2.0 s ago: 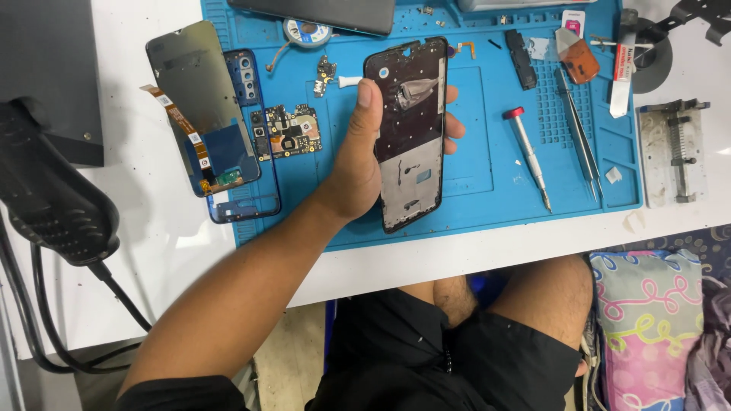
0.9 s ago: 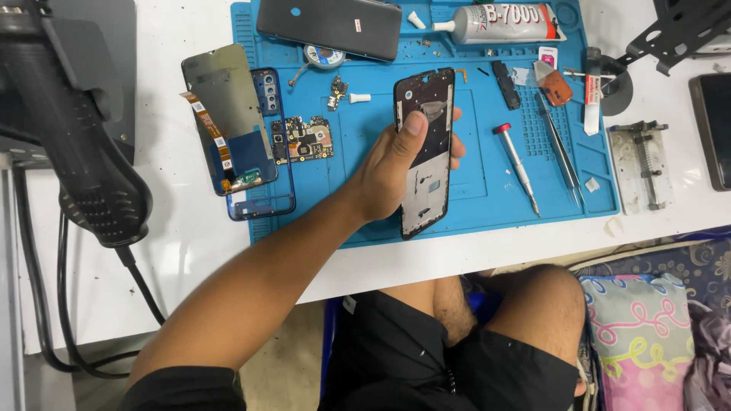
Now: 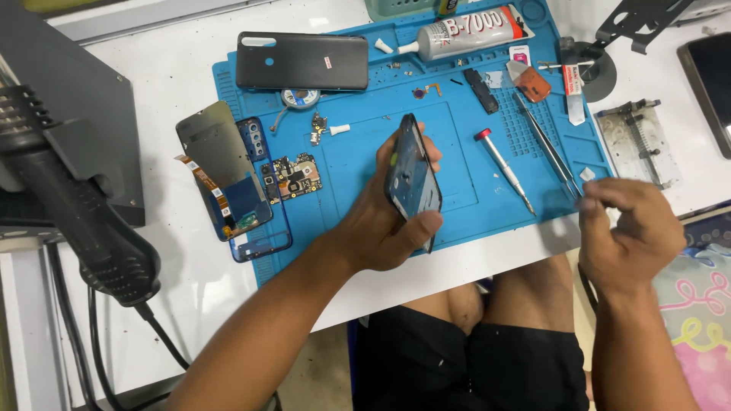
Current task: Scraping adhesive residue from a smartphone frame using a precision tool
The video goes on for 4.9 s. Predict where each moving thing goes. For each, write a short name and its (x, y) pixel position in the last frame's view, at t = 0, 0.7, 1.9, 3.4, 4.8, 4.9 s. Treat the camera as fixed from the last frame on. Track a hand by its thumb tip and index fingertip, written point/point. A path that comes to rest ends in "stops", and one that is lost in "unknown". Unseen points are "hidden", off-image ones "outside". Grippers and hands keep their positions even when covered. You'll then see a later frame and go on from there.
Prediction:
black and silver smartphone frame: (412, 179) (439, 209) (429, 191) (426, 184) stops
metal tweezers: (547, 146) (551, 138) (587, 214) (508, 259) (493, 230) (493, 222)
left hand: (435, 218)/(439, 156) (472, 269)/(462, 157) (465, 240)/(443, 150) (470, 222)/(438, 153) (465, 231)/(437, 159) (465, 233)/(437, 161)
right hand: (591, 191)/(590, 195) (558, 169)/(564, 145) (548, 195)/(535, 185) (485, 235)/(490, 236) (473, 210)/(474, 210) (472, 205)/(474, 207)

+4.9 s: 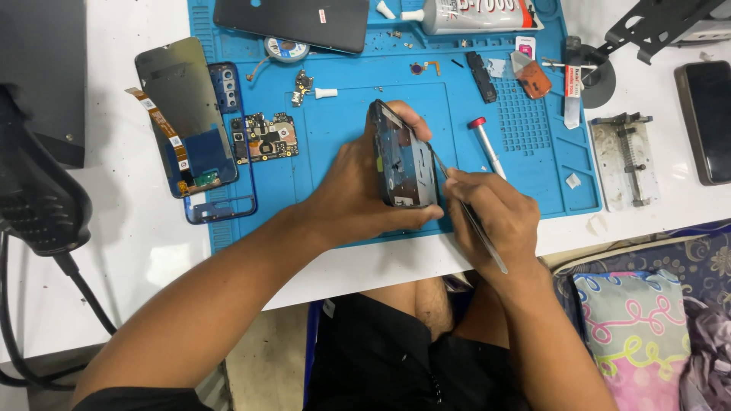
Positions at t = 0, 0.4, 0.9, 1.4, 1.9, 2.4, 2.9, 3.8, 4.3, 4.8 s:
black and silver smartphone frame: (403, 158) (406, 159) (402, 157) (394, 146) (402, 148) (397, 149) (388, 146) stops
metal tweezers: (469, 212) (481, 267) (471, 254) (500, 242) (477, 257) (466, 260) (463, 252) (480, 266) (477, 265) (475, 261)
left hand: (440, 218)/(420, 133) (441, 215)/(423, 133) (438, 211)/(423, 132) (427, 201)/(413, 120) (433, 207)/(418, 120) (427, 208)/(415, 122) (416, 207)/(404, 118) (409, 205)/(404, 113) (412, 208)/(406, 118) (416, 207)/(406, 115)
right hand: (451, 191)/(452, 194) (461, 241)/(460, 236) (454, 230)/(459, 231) (466, 213)/(478, 213) (455, 220)/(465, 228) (447, 225)/(453, 222) (448, 217)/(456, 227) (458, 226)/(469, 240) (456, 226)/(465, 241) (453, 222)/(460, 237)

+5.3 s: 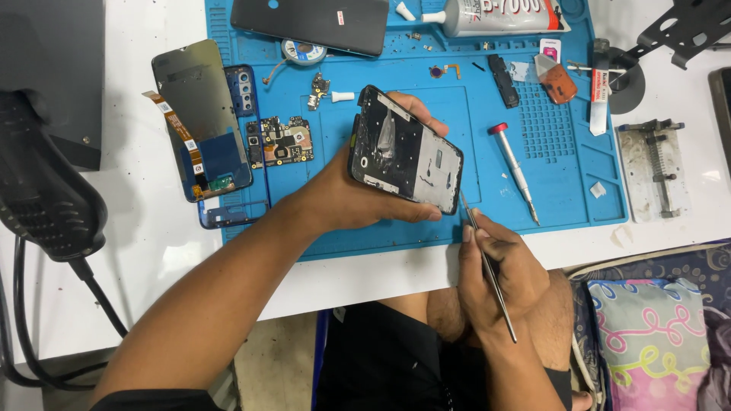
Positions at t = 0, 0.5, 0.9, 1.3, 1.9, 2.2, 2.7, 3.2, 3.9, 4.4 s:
black and silver smartphone frame: (405, 152) (404, 152) (406, 154) (407, 153) (407, 153) (409, 154) (411, 154) (397, 162) (391, 172) (397, 175)
metal tweezers: (488, 265) (487, 271) (491, 266) (491, 271) (491, 267) (493, 257) (512, 277) (495, 283) stops
left hand: (434, 216)/(425, 121) (435, 217)/(424, 122) (436, 217)/(425, 123) (437, 217)/(426, 123) (438, 217)/(428, 123) (440, 219)/(429, 124) (429, 207)/(442, 129) (398, 116)/(395, 61) (384, 147)/(407, 75) (401, 178)/(408, 67)
right hand: (471, 229)/(477, 244) (469, 232)/(475, 243) (471, 227)/(479, 242) (471, 232)/(480, 246) (471, 229)/(480, 244) (471, 220)/(481, 233) (480, 239)/(491, 249) (466, 246)/(480, 261) (459, 249)/(468, 256) (459, 250)/(470, 257)

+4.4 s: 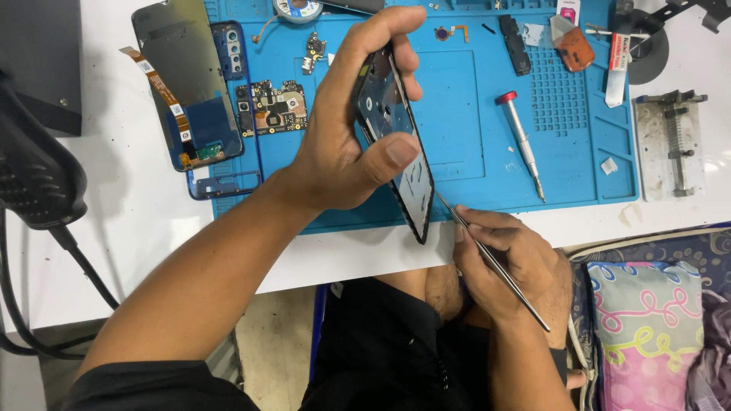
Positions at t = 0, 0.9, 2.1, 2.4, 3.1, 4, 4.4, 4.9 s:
metal tweezers: (493, 263) (498, 262) (483, 277) (489, 301) (487, 299) (489, 300) (489, 304) (466, 257)
left hand: (400, 144)/(412, 19) (410, 151)/(414, 26) (381, 71)/(388, 19) (395, 70)/(407, 56) (397, 94)/(394, 39) (389, 96)/(392, 52) (391, 92)/(395, 47) (390, 94)/(392, 37)
right hand: (461, 227)/(471, 235) (463, 230)/(470, 237) (451, 237)/(465, 244) (457, 256)/(469, 266) (458, 254)/(467, 264) (455, 258)/(463, 270) (455, 263)/(465, 276) (442, 220)/(450, 231)

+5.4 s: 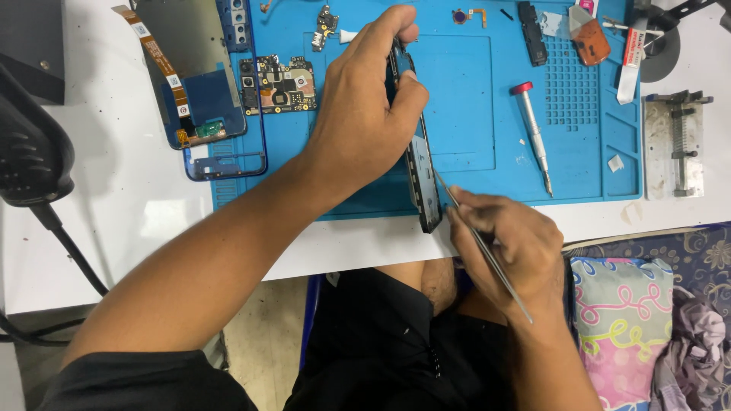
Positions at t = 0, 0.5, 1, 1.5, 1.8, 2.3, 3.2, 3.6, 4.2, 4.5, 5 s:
metal tweezers: (483, 245) (470, 210) (470, 191) (462, 149) (467, 154) (459, 132) (473, 214) (476, 219) (482, 200) (475, 211) (464, 161)
right hand: (456, 215)/(463, 218) (444, 180)/(456, 185) (444, 167)/(454, 170) (435, 122)/(440, 123) (439, 130)/(443, 132) (435, 112)/(442, 114) (445, 186)/(455, 193) (449, 187)/(458, 191) (449, 172)/(458, 181) (446, 181)/(456, 185) (438, 134)/(445, 139)

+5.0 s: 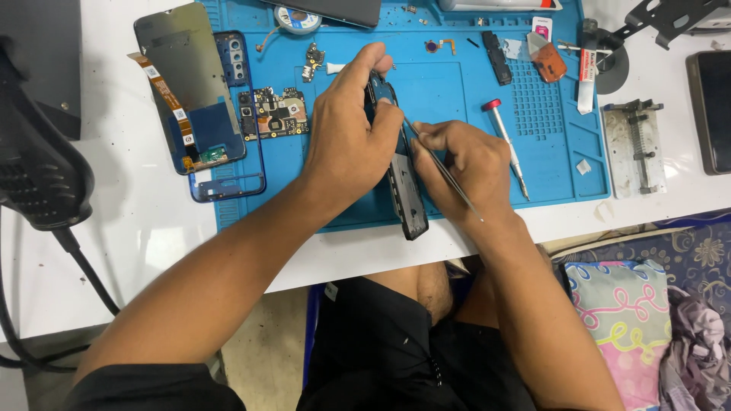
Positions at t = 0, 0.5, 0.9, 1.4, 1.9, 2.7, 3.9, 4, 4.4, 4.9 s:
metal tweezers: (442, 169) (452, 219) (435, 151) (437, 149) (442, 143) (448, 141) (501, 268) (496, 276) (491, 289) (473, 286)
left hand: (386, 99)/(381, 46) (386, 99)/(381, 45) (386, 101)/(382, 46) (380, 100)/(387, 50) (378, 107)/(385, 52) (380, 108)/(385, 50) (379, 105)/(397, 61) (381, 104)/(400, 61) (381, 97)/(400, 53) (385, 107)/(393, 62)
right hand: (417, 147)/(424, 151) (427, 190)/(436, 195) (414, 133)/(419, 133) (416, 127)/(419, 126) (414, 111)/(415, 122) (414, 110)/(420, 121) (460, 223)/(477, 236) (457, 233)/(475, 251) (452, 245)/(470, 261) (442, 245)/(460, 260)

